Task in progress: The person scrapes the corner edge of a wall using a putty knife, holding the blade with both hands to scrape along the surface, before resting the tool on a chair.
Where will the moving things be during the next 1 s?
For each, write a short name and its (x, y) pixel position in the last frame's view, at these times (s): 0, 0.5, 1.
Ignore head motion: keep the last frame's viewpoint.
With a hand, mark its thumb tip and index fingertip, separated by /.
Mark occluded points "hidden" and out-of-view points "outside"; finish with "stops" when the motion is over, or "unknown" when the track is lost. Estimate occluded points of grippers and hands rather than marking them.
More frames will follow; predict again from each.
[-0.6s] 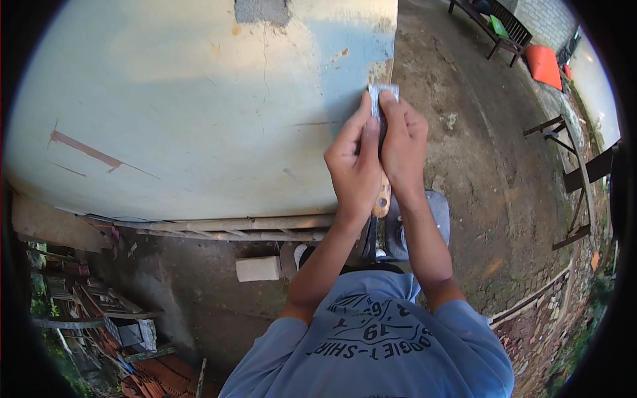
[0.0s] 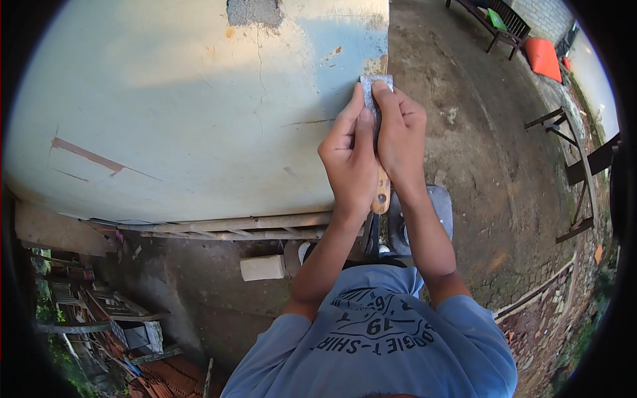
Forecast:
putty knife with wooden handle: (378, 142) (376, 148) (426, 240)
left hand: (366, 124)/(358, 100) (365, 119)/(358, 95) (300, 154)/(268, 131)
right hand: (381, 95)/(367, 120) (380, 93)/(370, 121) (433, 216)/(425, 227)

